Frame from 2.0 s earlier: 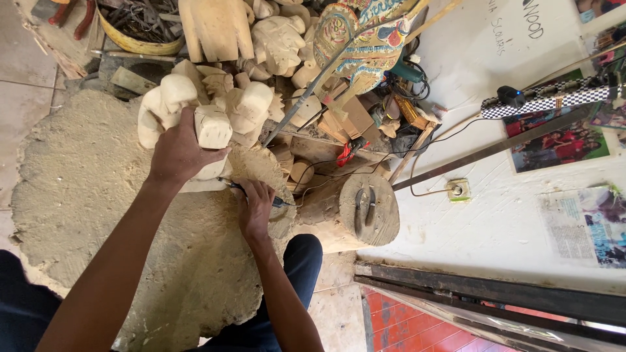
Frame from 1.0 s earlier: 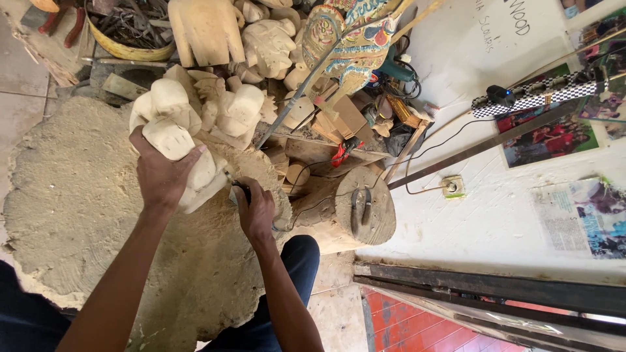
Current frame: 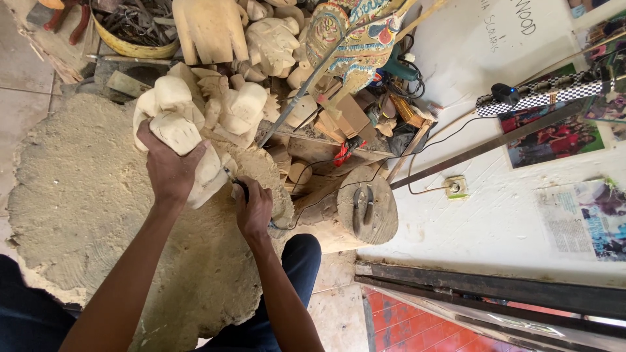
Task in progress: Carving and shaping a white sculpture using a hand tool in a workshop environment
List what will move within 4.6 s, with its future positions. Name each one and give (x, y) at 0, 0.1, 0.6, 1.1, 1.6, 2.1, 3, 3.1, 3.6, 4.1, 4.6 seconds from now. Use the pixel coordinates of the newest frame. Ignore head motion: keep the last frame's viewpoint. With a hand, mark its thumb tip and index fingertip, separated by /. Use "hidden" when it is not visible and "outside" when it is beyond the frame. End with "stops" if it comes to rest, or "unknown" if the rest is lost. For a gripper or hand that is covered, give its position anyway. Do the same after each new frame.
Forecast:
pale carved wooden figurine: (191, 159) (191, 159) (192, 159) (192, 160) (192, 159) (194, 159) (181, 160) (181, 161) (183, 161) (169, 160) (166, 165)
left hand: (207, 140)/(150, 118) (206, 141)/(150, 120) (206, 139)/(151, 118) (209, 139)/(152, 116) (209, 139)/(152, 117) (212, 140)/(156, 115) (195, 133)/(129, 121) (189, 138)/(125, 123) (184, 147)/(129, 142) (207, 187)/(178, 142) (202, 210)/(183, 137)
right hand: (234, 185)/(239, 180) (235, 184)/(239, 179) (233, 185)/(238, 181) (231, 187)/(236, 183) (227, 191)/(232, 186) (225, 196)/(229, 191) (232, 184)/(236, 179) (231, 184)/(235, 180) (238, 179)/(241, 176) (242, 181)/(246, 174) (234, 183)/(236, 176)

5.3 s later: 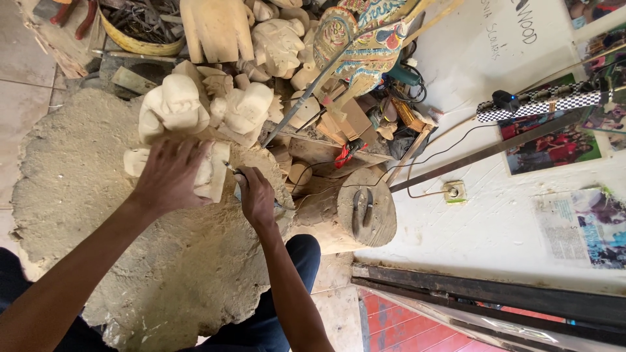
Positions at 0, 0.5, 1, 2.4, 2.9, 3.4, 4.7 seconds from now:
left hand: (211, 206)/(210, 141) (212, 195)/(223, 134) (208, 196)/(225, 139) (210, 191)/(214, 135) (214, 193)/(206, 131) (221, 190)/(200, 131) (230, 187)/(196, 128)

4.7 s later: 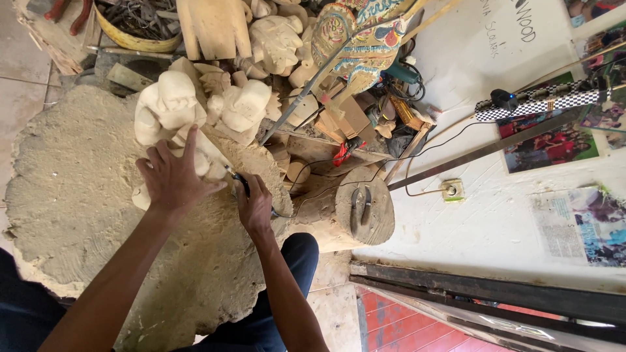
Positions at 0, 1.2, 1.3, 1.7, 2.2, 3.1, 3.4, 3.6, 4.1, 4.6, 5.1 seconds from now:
left hand: (226, 185)/(192, 126) (230, 186)/(190, 127) (229, 187)/(191, 128) (227, 182)/(184, 126) (228, 183)/(186, 126) (229, 182)/(186, 126) (225, 182)/(187, 125) (216, 174)/(186, 127) (208, 169)/(188, 126) (208, 168)/(187, 126) (208, 176)/(180, 126)
right hand: (235, 180)/(236, 174) (237, 178)/(237, 172) (236, 179)/(236, 173) (234, 181)/(234, 175) (237, 178)/(238, 171) (237, 177)/(239, 171) (244, 174)/(246, 168) (243, 175)/(247, 168) (233, 182)/(235, 177) (235, 180)/(238, 174) (236, 179)/(241, 174)

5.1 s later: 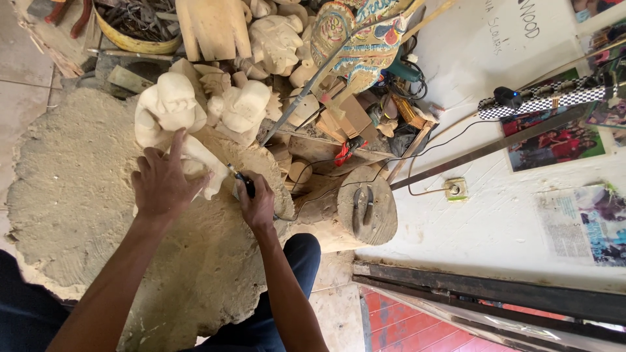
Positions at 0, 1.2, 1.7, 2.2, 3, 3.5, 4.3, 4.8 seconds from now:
left hand: (209, 177)/(179, 127) (220, 188)/(176, 129) stops

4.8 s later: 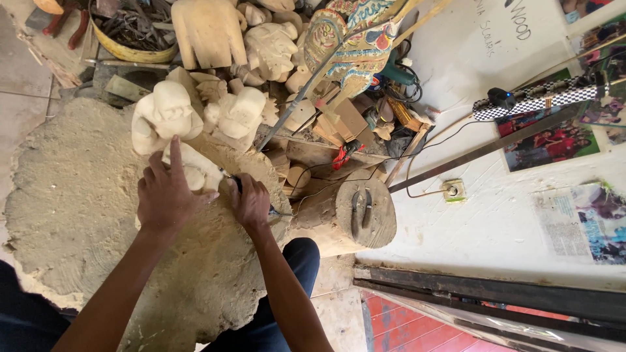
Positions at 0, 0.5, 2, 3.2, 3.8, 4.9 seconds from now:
left hand: (216, 196)/(173, 137) (215, 196)/(171, 137) (219, 200)/(177, 136) (222, 200)/(197, 147) stops

